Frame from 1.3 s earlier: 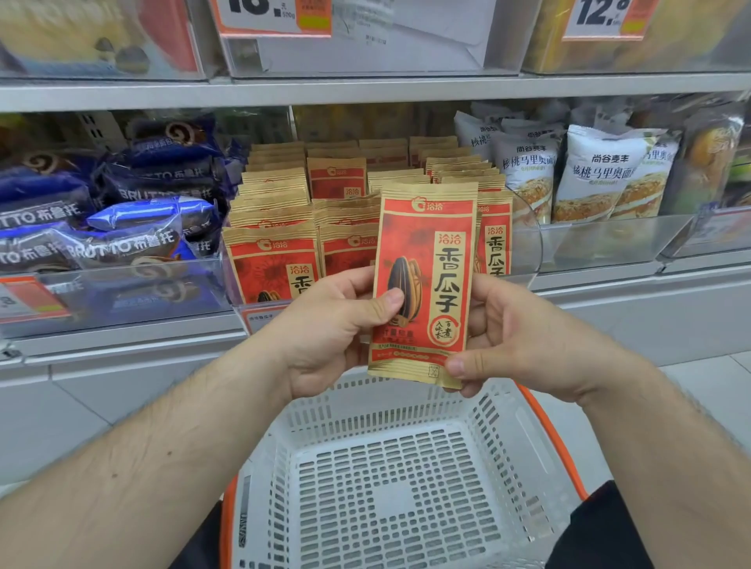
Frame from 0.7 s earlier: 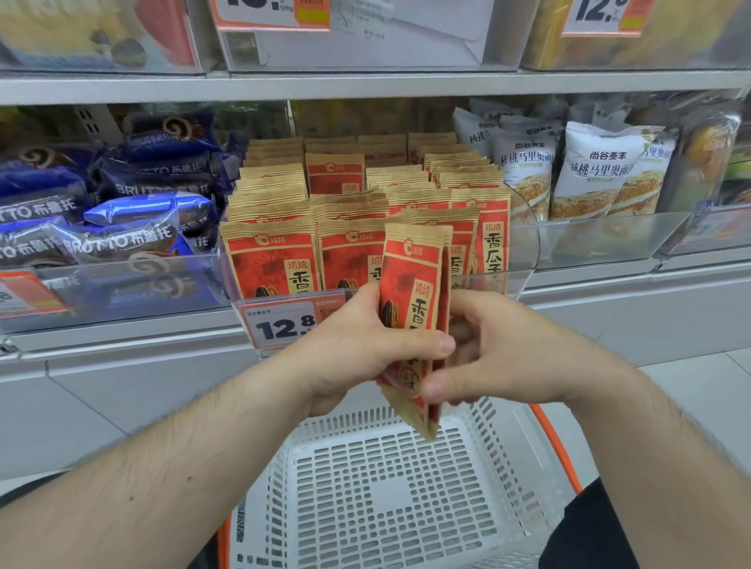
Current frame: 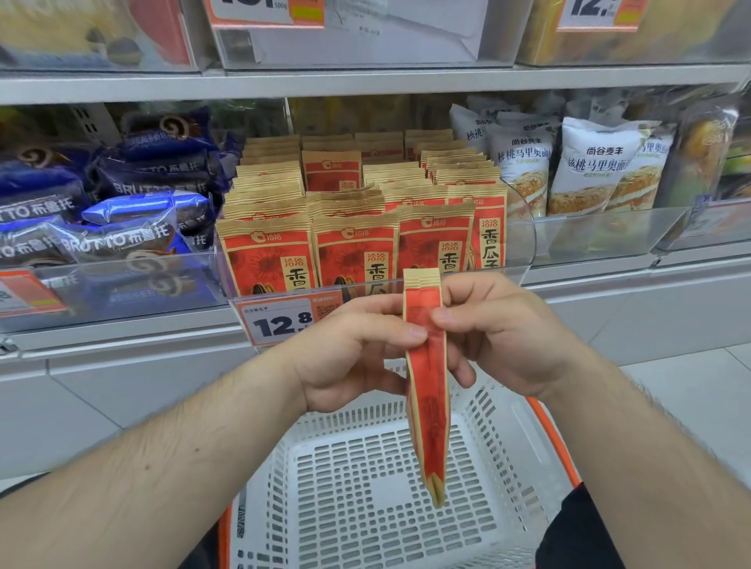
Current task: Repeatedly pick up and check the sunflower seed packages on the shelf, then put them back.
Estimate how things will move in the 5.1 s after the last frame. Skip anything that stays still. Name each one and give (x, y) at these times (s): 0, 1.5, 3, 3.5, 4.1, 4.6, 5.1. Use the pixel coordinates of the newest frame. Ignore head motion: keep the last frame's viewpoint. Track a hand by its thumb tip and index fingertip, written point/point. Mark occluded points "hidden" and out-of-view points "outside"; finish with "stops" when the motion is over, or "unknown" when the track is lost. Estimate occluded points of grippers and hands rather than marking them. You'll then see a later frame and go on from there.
red and gold sunflower seed packet: (427, 381) (450, 407) (442, 412) (452, 400) (452, 426) (458, 408) (452, 412)
left hand: (433, 343)/(449, 339) (455, 457)/(483, 434) (423, 335)/(432, 325) (425, 334)/(425, 333) (437, 370)/(447, 372) (443, 409)/(462, 400) (435, 410)/(447, 405)
right hand: (424, 317)/(421, 336) (460, 428)/(465, 457) (468, 330)/(465, 365) (473, 316)/(471, 353) (467, 372)/(464, 375) (471, 396)/(463, 388) (476, 460)/(448, 383)

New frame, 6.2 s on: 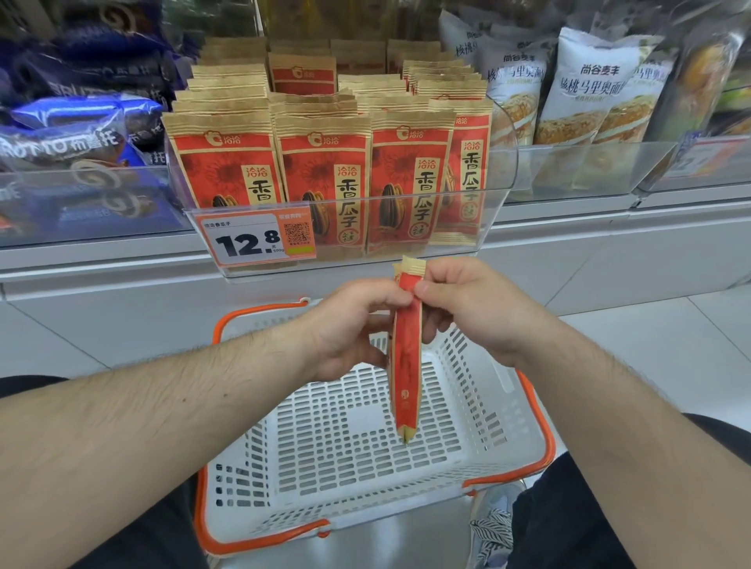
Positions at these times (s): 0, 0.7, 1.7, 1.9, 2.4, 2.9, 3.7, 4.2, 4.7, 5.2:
red and gold sunflower seed packet: (406, 350) (406, 339) (402, 328) (406, 325) (405, 288) (389, 221) outside (311, 59) (301, 91) (304, 89)
left hand: (409, 304)/(424, 313) (394, 291)/(407, 310) (397, 263)/(427, 292) (396, 263)/(419, 277) (388, 219)/(410, 224) (371, 128)/(391, 118) (189, 38)/(197, 25) (200, 57)/(208, 43) stops
right hand: (415, 288)/(412, 309) (410, 361)/(429, 372) (402, 322)/(422, 314) (404, 314)/(420, 298) (423, 260)/(420, 265) (415, 183)/(411, 188) outside (319, 37)/(312, 32) (305, 86)/(305, 72) (307, 75)/(291, 71)

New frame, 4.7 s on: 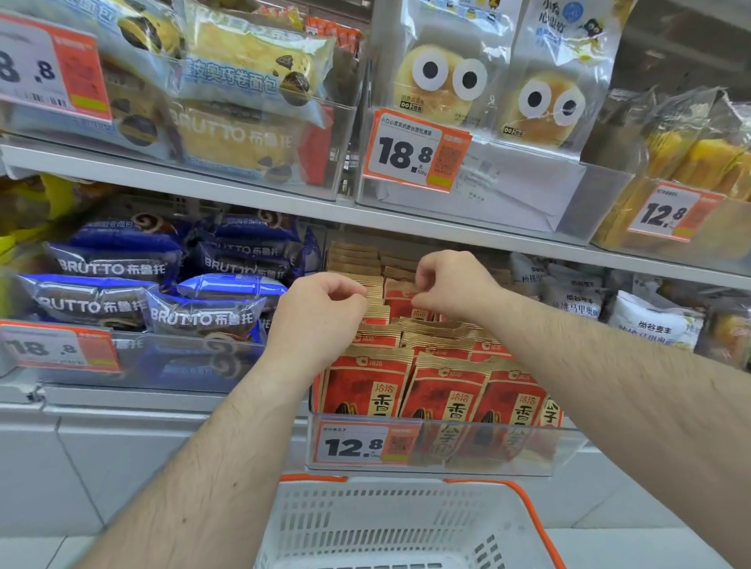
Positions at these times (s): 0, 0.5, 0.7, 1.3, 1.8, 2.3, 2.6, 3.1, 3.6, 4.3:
red and gold sunflower seed packet: hidden hidden (429, 319) (442, 275) (488, 263) (481, 482) (499, 514) (534, 565) (541, 566) (535, 532)
left hand: (361, 290)/(372, 285) (360, 291)/(372, 286) (362, 290)/(373, 286) (366, 296)/(375, 290) (394, 266)/(394, 232) (484, 369)/(495, 381) (495, 411)/(509, 416) (518, 467)/(524, 470) (528, 505)/(523, 493) (534, 529)/(519, 512)
right hand: (415, 300)/(419, 292) (422, 296)/(407, 288) (431, 310)/(409, 314) (482, 242)/(471, 252) (562, 218)/(546, 236) (497, 384)/(502, 406) (519, 424)/(518, 423) (560, 459)/(543, 480) (559, 457)/(542, 471) (555, 478)/(533, 504)

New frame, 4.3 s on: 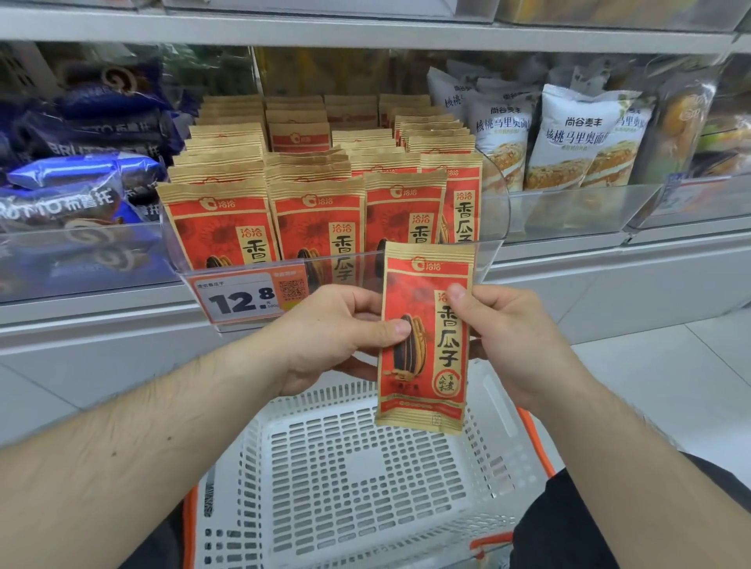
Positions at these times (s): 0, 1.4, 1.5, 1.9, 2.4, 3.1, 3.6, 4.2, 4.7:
red and gold sunflower seed packet: (425, 337) (431, 331) (424, 336) (406, 363) (419, 389) (419, 380) (424, 397) (422, 390) (407, 378)
left hand: (411, 330)/(413, 324) (406, 374)/(419, 341) (438, 362)/(431, 332) (433, 382)/(427, 344) (416, 340)/(435, 344) (413, 326)/(422, 344) (413, 340)/(421, 366) (412, 332)/(417, 357) (393, 360)/(424, 339)
right hand: (447, 287)/(428, 316) (427, 391)/(427, 317) (415, 396)/(416, 322) (422, 320)/(423, 331) (422, 317)/(424, 351) (413, 365)/(434, 402) (434, 423)/(456, 451) (434, 415)/(452, 442) (421, 335)/(444, 350)

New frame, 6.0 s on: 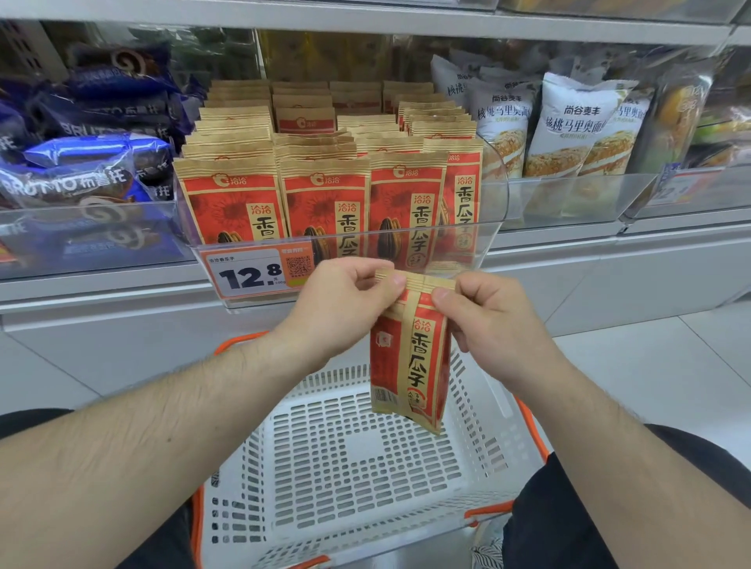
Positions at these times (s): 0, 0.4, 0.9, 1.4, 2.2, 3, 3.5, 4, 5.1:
red and gold sunflower seed packet: (411, 350) (407, 361) (411, 342) (421, 331) (413, 353) (406, 369) (407, 380) (410, 370) (399, 349)
left hand: (402, 275)/(396, 267) (417, 318)/(391, 268) (421, 303)/(428, 294) (415, 315)/(429, 312) (429, 336)/(429, 334) (424, 343)/(430, 337) (434, 329)/(431, 358) (422, 318)/(421, 344) (401, 298)/(407, 328)
right hand: (432, 290)/(447, 322) (431, 291)/(433, 319) (454, 270)/(438, 292) (442, 300)/(433, 317) (400, 378)/(423, 319) (423, 315)/(426, 339) (421, 311)/(426, 332) (423, 343)/(444, 376) (416, 387)/(426, 412)

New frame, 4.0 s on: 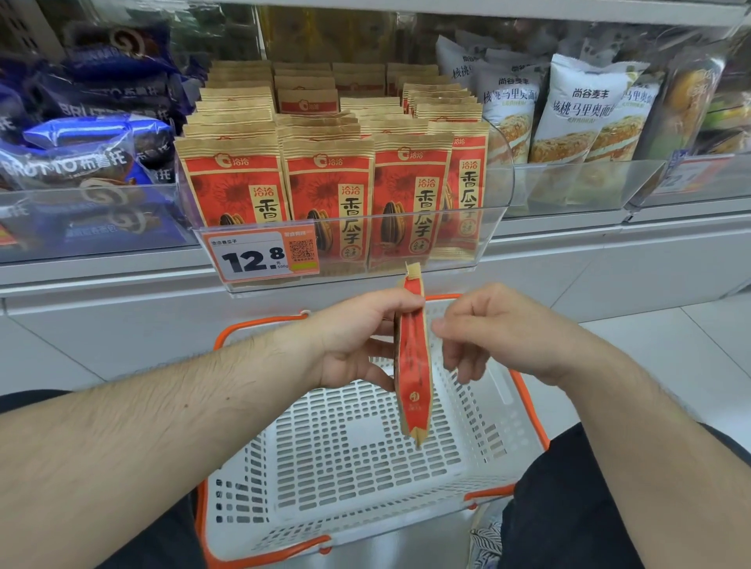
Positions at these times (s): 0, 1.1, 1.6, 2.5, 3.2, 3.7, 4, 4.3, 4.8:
red and gold sunflower seed packet: (413, 354) (401, 333) (403, 306) (410, 306) (406, 157) outside (311, 29) (306, 71) (310, 119)
left hand: (425, 303)/(424, 328) (405, 283)/(409, 313) (395, 258)/(429, 270) (391, 223)/(416, 241) (292, 85)/(324, 94) (187, 41)/(187, 26) (197, 71)/(202, 58) (224, 100)/(224, 86) (225, 101)/(228, 94)
right hand: (426, 327)/(446, 360) (419, 371)/(429, 395) (413, 313)/(404, 303) (423, 289)/(421, 281) (435, 158)/(416, 162) outside (339, 28)/(327, 16) (321, 65)/(317, 63) (318, 105)/(320, 94)

